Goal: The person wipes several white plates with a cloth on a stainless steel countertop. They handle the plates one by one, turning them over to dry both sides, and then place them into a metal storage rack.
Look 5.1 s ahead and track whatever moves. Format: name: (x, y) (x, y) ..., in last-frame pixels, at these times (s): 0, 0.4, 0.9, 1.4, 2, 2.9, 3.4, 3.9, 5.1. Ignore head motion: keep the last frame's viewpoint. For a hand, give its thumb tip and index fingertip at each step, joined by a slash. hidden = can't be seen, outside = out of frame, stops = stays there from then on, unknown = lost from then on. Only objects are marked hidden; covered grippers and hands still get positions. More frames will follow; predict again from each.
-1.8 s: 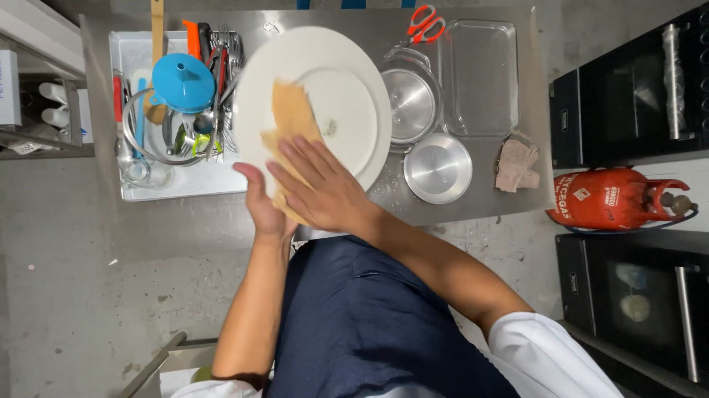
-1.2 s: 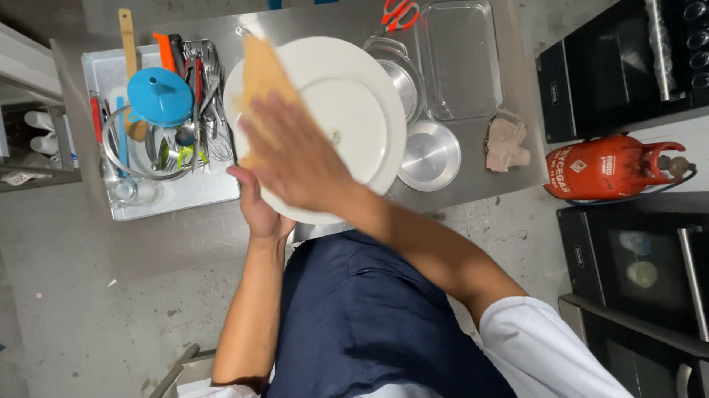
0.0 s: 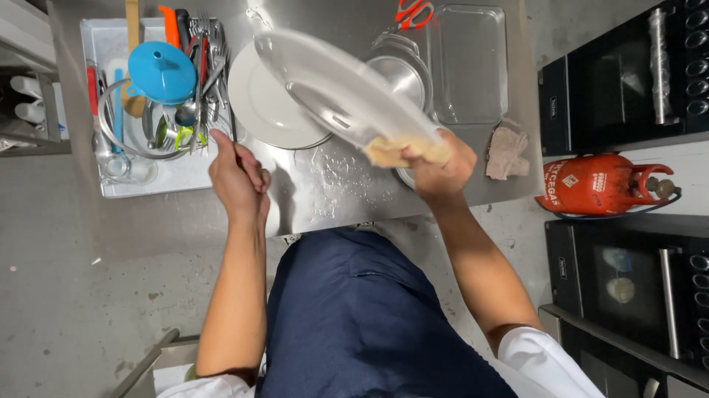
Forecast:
white round plate: (346, 95) (322, 150) (343, 165) (288, 111) (319, 129) (466, 110) (557, 52) (521, 42) (500, 48)
yellow cloth: (404, 151) (312, 211) (364, 128) (319, 167) (386, 113) (488, 165) (531, 116) (505, 96) (527, 141)
left hand: (221, 138)/(241, 151) (252, 152)/(284, 144) (269, 177)/(305, 158) (207, 165)/(242, 133) (236, 159)/(273, 134) (372, 109)/(380, 111) (357, 160)/(356, 164) (320, 185)/(324, 187) (272, 117)/(252, 133)
right hand: (408, 142)/(425, 130) (339, 234)/(325, 213) (361, 102)/(389, 62) (317, 230)/(292, 205) (354, 147)/(365, 98) (500, 142)/(486, 138) (553, 99)/(548, 92) (525, 82)/(522, 74) (553, 115)/(535, 122)

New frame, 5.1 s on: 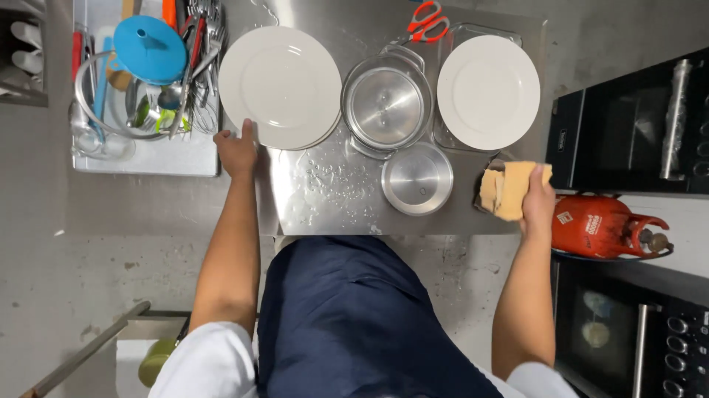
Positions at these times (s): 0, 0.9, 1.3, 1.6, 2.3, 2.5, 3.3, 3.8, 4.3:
white round plate: (279, 87) (284, 93) (287, 118) (317, 140) (293, 132) (275, 120) (308, 109) (315, 162) (285, 107)
yellow cloth: (511, 189) (450, 259) (434, 233) (386, 170) (286, 156) (304, 178) (267, 177) (267, 113) (262, 192)
left hand: (252, 123)/(231, 135) (231, 112)/(229, 113) (225, 130)/(225, 122) (262, 164)/(264, 139) (212, 170)/(228, 145) (177, 171)/(201, 138) (198, 161)/(236, 133) (217, 176)/(252, 153) (173, 157)/(202, 125)
right hand: (540, 168)/(522, 170) (480, 247)/(463, 241) (460, 228)/(447, 215) (403, 175)/(389, 154) (273, 187)/(286, 146) (293, 215)/(288, 173) (262, 209)/(248, 170) (259, 145)/(263, 91) (258, 231)/(249, 185)

